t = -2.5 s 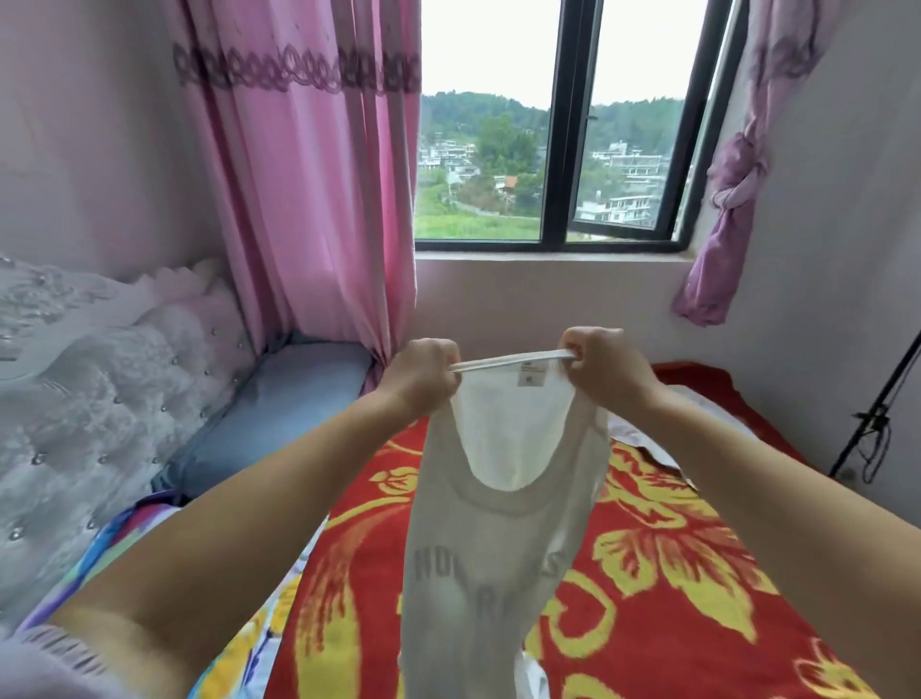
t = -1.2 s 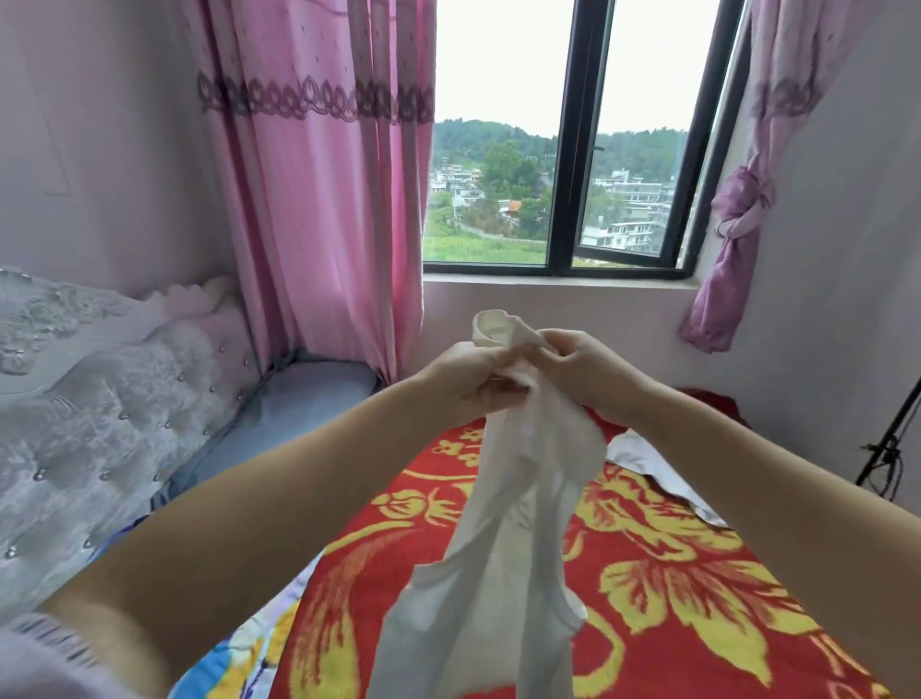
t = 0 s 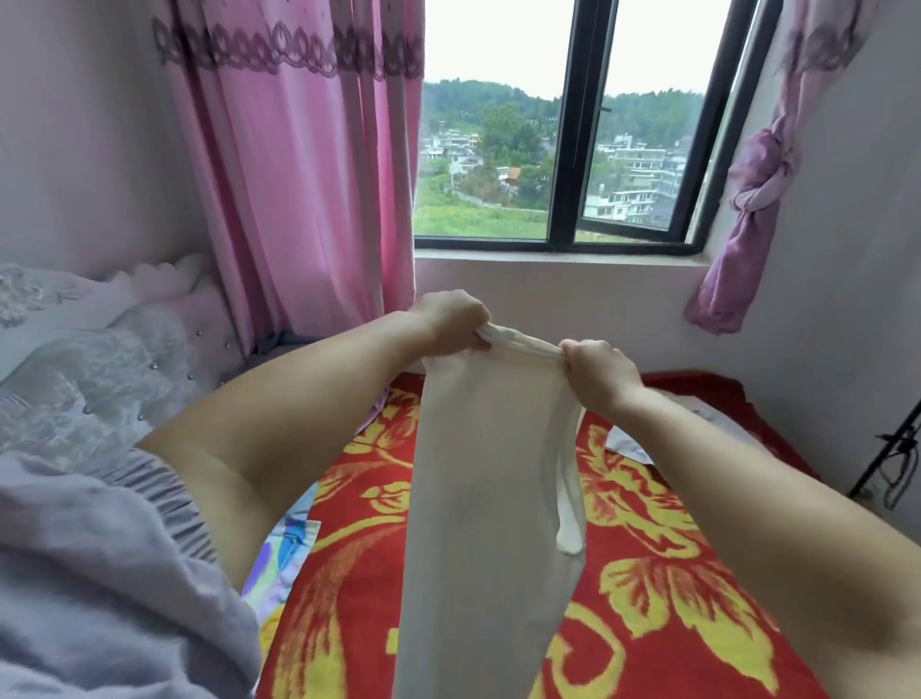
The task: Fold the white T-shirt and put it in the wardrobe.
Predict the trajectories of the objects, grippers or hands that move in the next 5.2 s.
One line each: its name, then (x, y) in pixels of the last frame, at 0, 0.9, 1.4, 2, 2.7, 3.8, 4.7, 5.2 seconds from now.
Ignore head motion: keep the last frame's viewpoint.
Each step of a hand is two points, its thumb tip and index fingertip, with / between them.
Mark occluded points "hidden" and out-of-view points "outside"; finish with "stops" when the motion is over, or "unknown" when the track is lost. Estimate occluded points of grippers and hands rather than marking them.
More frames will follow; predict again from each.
white sleeveless T-shirt: (489, 526) (469, 568) outside (476, 651) outside outside outside outside
left hand: (487, 334)/(467, 339) (406, 669)/(418, 667) outside outside outside outside outside (389, 681)/(387, 693)
right hand: (581, 359)/(572, 368) (503, 680)/(498, 683) outside outside outside outside outside (543, 685)/outside

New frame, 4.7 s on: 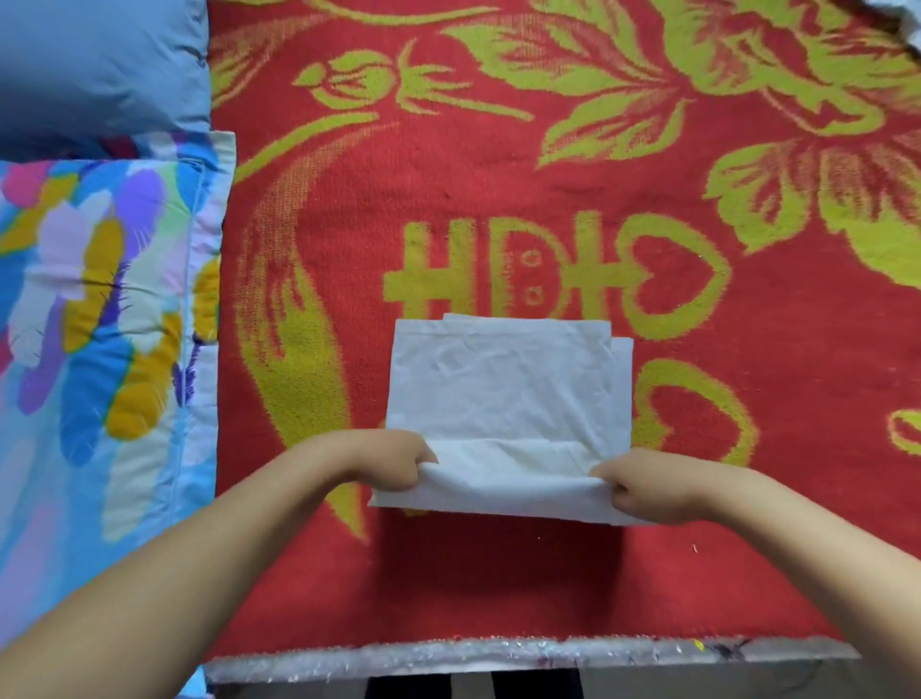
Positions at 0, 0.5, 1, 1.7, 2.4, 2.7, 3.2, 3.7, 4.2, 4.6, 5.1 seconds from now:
white sleeveless T-shirt: (508, 418) (507, 383) (501, 386) (432, 348) hidden hidden hidden outside outside outside outside
left hand: (405, 474)/(422, 490) (392, 344)/(393, 355) (457, 442)/(455, 382) (340, 362)/(394, 294) outside unknown
right hand: (617, 490)/(615, 501) (613, 333)/(614, 354) (554, 447)/(534, 380) (536, 336)/(481, 305) outside unknown

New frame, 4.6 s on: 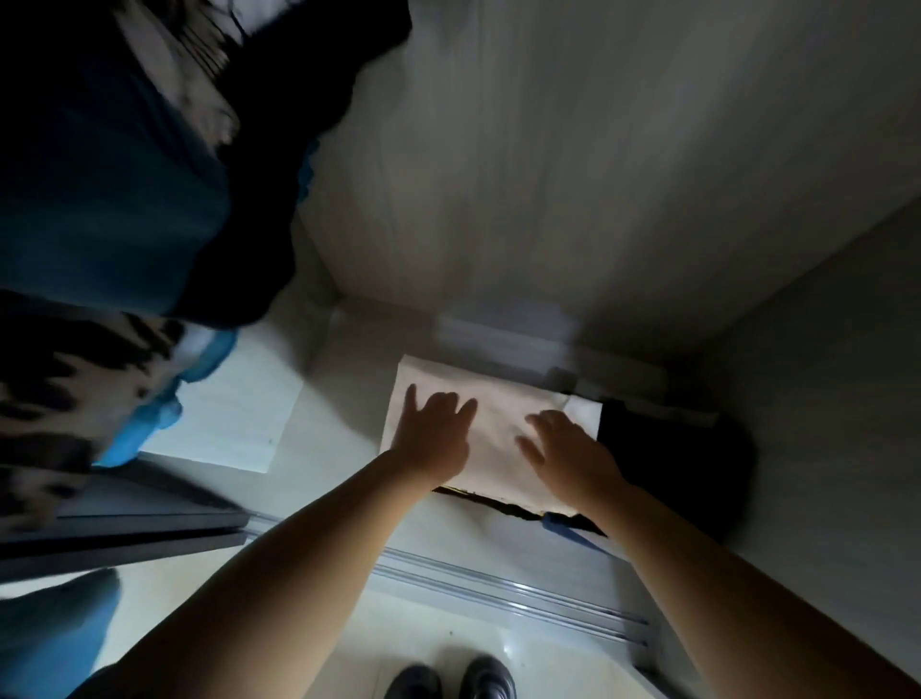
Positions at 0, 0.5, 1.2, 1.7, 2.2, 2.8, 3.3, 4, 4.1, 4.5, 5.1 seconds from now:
left hand: (460, 434)/(473, 388) (607, 345)/(572, 378) unknown
right hand: (517, 434)/(525, 408) (784, 332)/(762, 392) unknown

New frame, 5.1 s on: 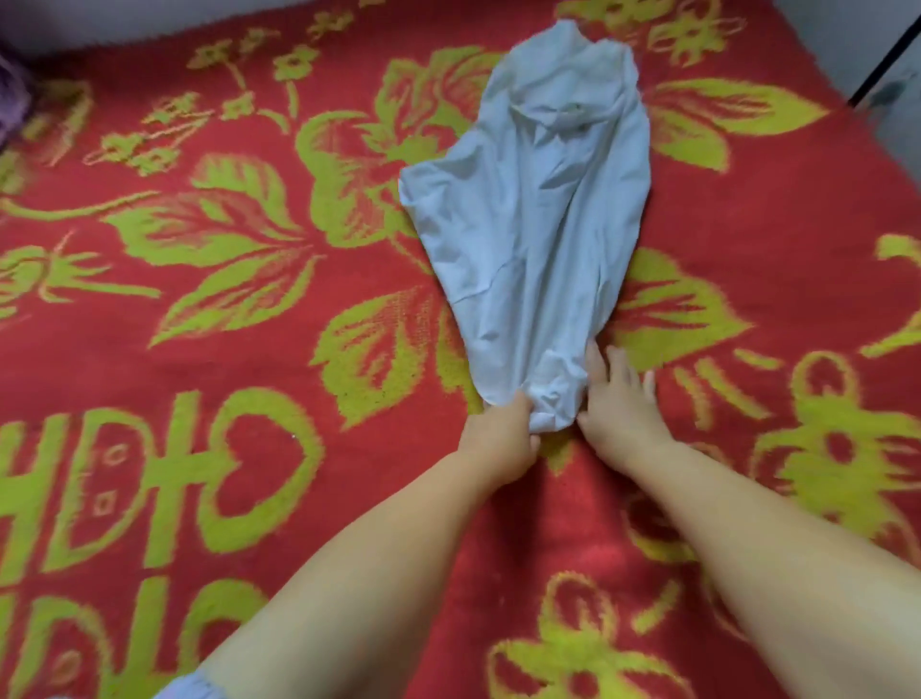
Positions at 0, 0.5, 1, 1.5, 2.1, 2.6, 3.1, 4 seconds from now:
white T-shirt with black letter print: (535, 223) (203, 348) hidden hidden hidden hidden hidden hidden
left hand: (530, 430)/(524, 411) outside unknown
right hand: (576, 402)/(588, 339) (196, 186)/(256, 256) unknown

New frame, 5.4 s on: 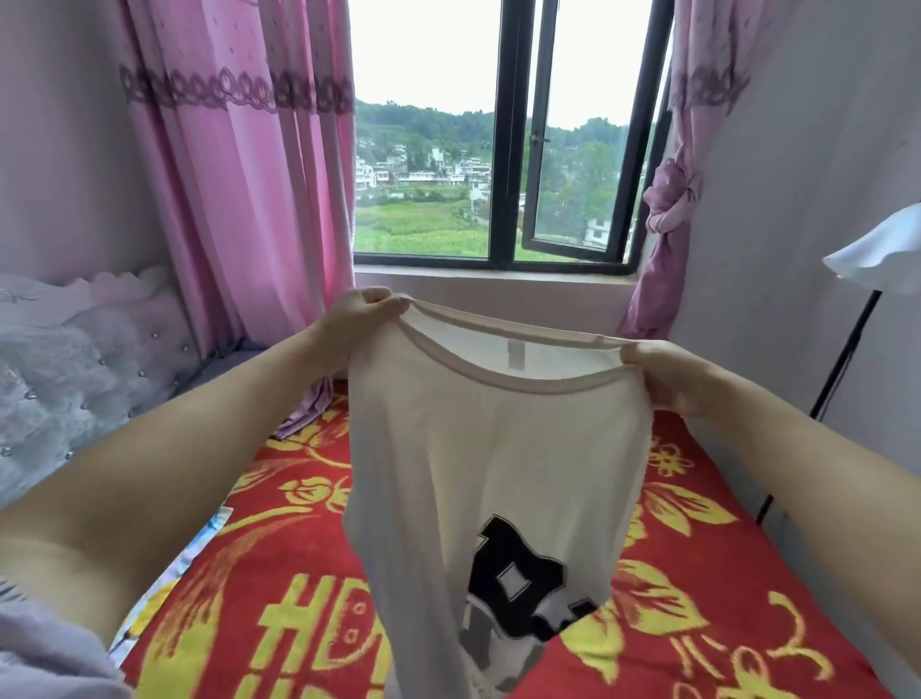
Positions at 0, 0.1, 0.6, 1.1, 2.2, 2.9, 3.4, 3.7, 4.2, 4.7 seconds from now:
white T-shirt with black letter print: (492, 497) (504, 503) (488, 518) (510, 514) (467, 483) (468, 482) (486, 475) (484, 483) (484, 494) (493, 487)
left hand: (417, 304)/(398, 317) (412, 317)/(398, 334) (439, 342)/(447, 364) (505, 367)/(509, 328) (504, 337)/(497, 340) (483, 320)/(475, 324) (543, 317)/(540, 324) (544, 335)/(532, 342) (554, 348)/(540, 358) (474, 333)/(467, 336)
right hand: (610, 367)/(590, 364) (601, 355)/(592, 365) (589, 347)/(591, 384) (525, 390)/(491, 369) (534, 485)/(530, 483) (572, 445)/(556, 439) (501, 470)/(524, 478) (504, 444)/(519, 452) (543, 457)/(541, 468) (636, 448)/(630, 464)

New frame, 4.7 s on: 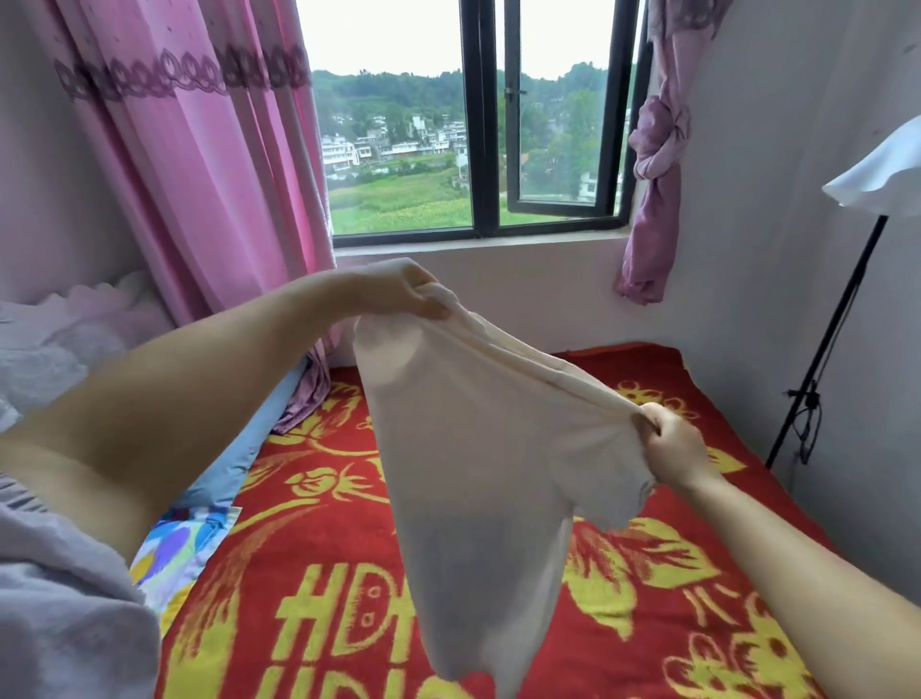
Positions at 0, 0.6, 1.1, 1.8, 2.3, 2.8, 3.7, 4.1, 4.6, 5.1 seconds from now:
white T-shirt with black letter print: (486, 468) (645, 331) (503, 613) (474, 677) (484, 667) (499, 665) (490, 680) (481, 665) (489, 662) (518, 643)
left hand: (447, 311)/(441, 315) (497, 257)/(512, 259) (359, 623)/(371, 617) outside outside outside outside outside outside (428, 617)/(432, 620)
right hand: (633, 415)/(627, 432) (777, 299)/(771, 302) outside (589, 655)/(581, 659) (606, 565)/(609, 571) (621, 566)/(635, 574) outside outside outside outside

